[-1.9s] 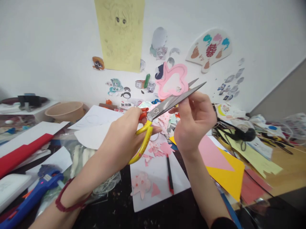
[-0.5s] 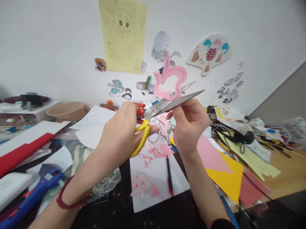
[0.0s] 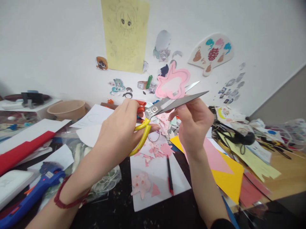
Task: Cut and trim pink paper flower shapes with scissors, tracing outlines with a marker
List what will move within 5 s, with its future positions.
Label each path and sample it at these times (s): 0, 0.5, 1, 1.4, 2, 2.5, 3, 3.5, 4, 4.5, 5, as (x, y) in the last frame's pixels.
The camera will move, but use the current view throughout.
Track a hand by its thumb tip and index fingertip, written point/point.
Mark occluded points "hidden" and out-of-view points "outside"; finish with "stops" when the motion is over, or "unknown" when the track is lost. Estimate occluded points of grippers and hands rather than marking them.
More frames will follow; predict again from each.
scissors with yellow and red handles: (154, 110) (157, 112) (157, 113) (158, 113) (159, 113) (158, 115) (159, 115) (159, 115) (159, 115) stops
hollow pink paper flower cutout: (173, 83) (183, 80) (183, 82) (184, 81) (183, 81) (181, 82) (180, 82) (182, 82) (185, 81) (188, 81) (191, 81)
left hand: (150, 122)/(141, 111) (155, 126)/(141, 119) (153, 128)/(141, 119) (152, 129)/(141, 123) (152, 128)/(140, 123) (152, 129)/(140, 120) (151, 130)/(143, 119) (150, 130)/(141, 122) (152, 130)/(144, 123) (153, 131)/(143, 126) (154, 132)/(141, 129)
right hand: (177, 104)/(175, 104) (180, 107)/(181, 109) (181, 107)/(180, 109) (182, 106)/(181, 109) (183, 106)/(181, 109) (182, 107)/(182, 107) (182, 108)/(183, 109) (182, 108)/(184, 107) (183, 106)/(183, 108) (184, 105)/(186, 110) (186, 106)/(186, 111)

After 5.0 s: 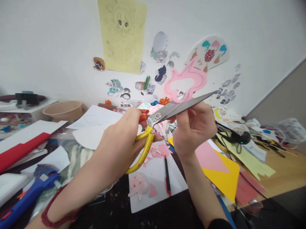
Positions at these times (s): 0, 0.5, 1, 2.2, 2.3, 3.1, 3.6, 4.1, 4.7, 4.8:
scissors with yellow and red handles: (157, 116) (154, 116) (154, 115) (152, 115) (153, 115) (155, 115) (154, 115) (154, 116) (150, 114) (150, 114)
hollow pink paper flower cutout: (185, 82) (171, 84) (177, 82) (179, 83) (180, 82) stops
left hand: (151, 133)/(137, 130) (147, 131)/(135, 125) (146, 129)/(135, 125) (148, 128)/(136, 123) (149, 129)/(136, 123) (148, 130)/(137, 126) (148, 130)/(137, 126) (149, 131)/(135, 129) (146, 128)/(132, 124) (145, 129)/(129, 125)
right hand: (181, 106)/(181, 111) (180, 105)/(181, 105) (180, 106)/(178, 107) (175, 109)/(175, 110) (175, 109)/(175, 110) (176, 108)/(175, 111) (176, 109)/(175, 111) (176, 109)/(175, 110) (177, 106)/(175, 106) (175, 107)/(176, 105)

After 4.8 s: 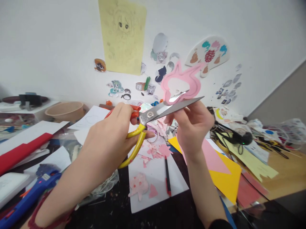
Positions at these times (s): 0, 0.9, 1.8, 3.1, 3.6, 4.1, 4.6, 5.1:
hollow pink paper flower cutout: (180, 84) (179, 85) (185, 83) (184, 85) (187, 85) (188, 85) (188, 87) (185, 88)
left hand: (144, 129)/(129, 125) (143, 132)/(134, 122) (150, 133)/(134, 128) (152, 130)/(135, 129) (152, 131)/(135, 130) (152, 131)/(135, 132) (154, 133)/(135, 136) (155, 132)/(136, 136)
right hand: (174, 107)/(174, 105) (173, 109)/(174, 109) (174, 108)/(175, 111) (177, 106)/(179, 108) stops

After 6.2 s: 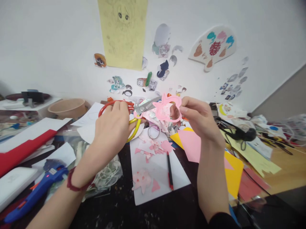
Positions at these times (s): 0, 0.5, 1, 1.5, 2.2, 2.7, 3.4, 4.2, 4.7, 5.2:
scissors with yellow and red handles: (141, 109) (145, 104) (122, 94) (108, 92) (111, 90) (136, 101) (118, 86) (125, 91) (126, 91) (152, 111)
hollow pink paper flower cutout: (169, 109) (160, 132) (156, 114) (153, 111) (155, 110) (154, 128) (158, 101) (151, 102) (154, 99) (187, 80)
left hand: (137, 118)/(128, 113) (164, 127)/(148, 122) (151, 111)/(135, 112) (146, 108)/(130, 108) (145, 107)/(129, 109) (156, 121)/(140, 119) (135, 95)/(128, 101) (148, 108)/(128, 110) (141, 102)/(127, 109) (152, 123)/(139, 111)
right hand: (178, 108)/(181, 116) (167, 128)/(171, 133) (165, 109)/(161, 107) (161, 108)/(156, 97) (168, 101)/(162, 102) (161, 116)/(159, 117) (166, 105)/(167, 106) (157, 108)/(159, 108) (162, 104)/(162, 105) (192, 93)/(192, 93)

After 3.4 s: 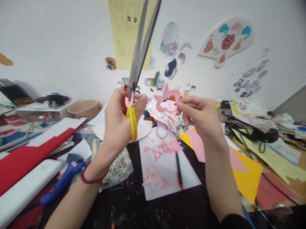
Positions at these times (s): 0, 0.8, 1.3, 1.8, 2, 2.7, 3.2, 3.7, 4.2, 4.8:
scissors with yellow and red handles: (131, 87) (138, 92) (139, 92) (162, 110) (161, 110) (163, 111) (164, 110) (164, 110) stops
hollow pink paper flower cutout: (167, 101) (162, 102) (164, 98) (198, 79) (182, 88) (171, 96) stops
left hand: (147, 96)/(139, 101) (159, 108)/(140, 110) (152, 102)/(139, 108) (162, 122)/(150, 110) (164, 123)/(150, 111) (164, 126)/(153, 116) (163, 126)/(154, 115) (162, 125)/(154, 115) (164, 126)/(153, 117) (167, 124)/(153, 120)
right hand: (176, 104)/(176, 105) (167, 107)/(169, 107) (172, 103)/(173, 104) (204, 91)/(203, 92) (191, 100)/(192, 99) (183, 108)/(182, 105) (182, 110)/(181, 105) (182, 110)/(183, 106) (183, 108)/(183, 107) (184, 107)/(185, 105)

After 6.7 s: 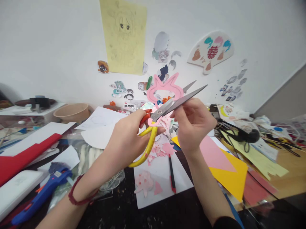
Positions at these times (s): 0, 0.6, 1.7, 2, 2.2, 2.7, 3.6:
left hand: (161, 126)/(146, 127) (157, 128)/(142, 127) (162, 126)/(145, 129) (157, 127)/(143, 126) (159, 128)/(143, 129) (161, 129)/(147, 131) (154, 129)/(144, 119)
right hand: (177, 105)/(177, 108) (178, 105)/(178, 106) (180, 105)/(179, 105) (179, 104)/(179, 102) (180, 104)/(180, 106) (183, 104)/(182, 107) (180, 107)/(181, 106)

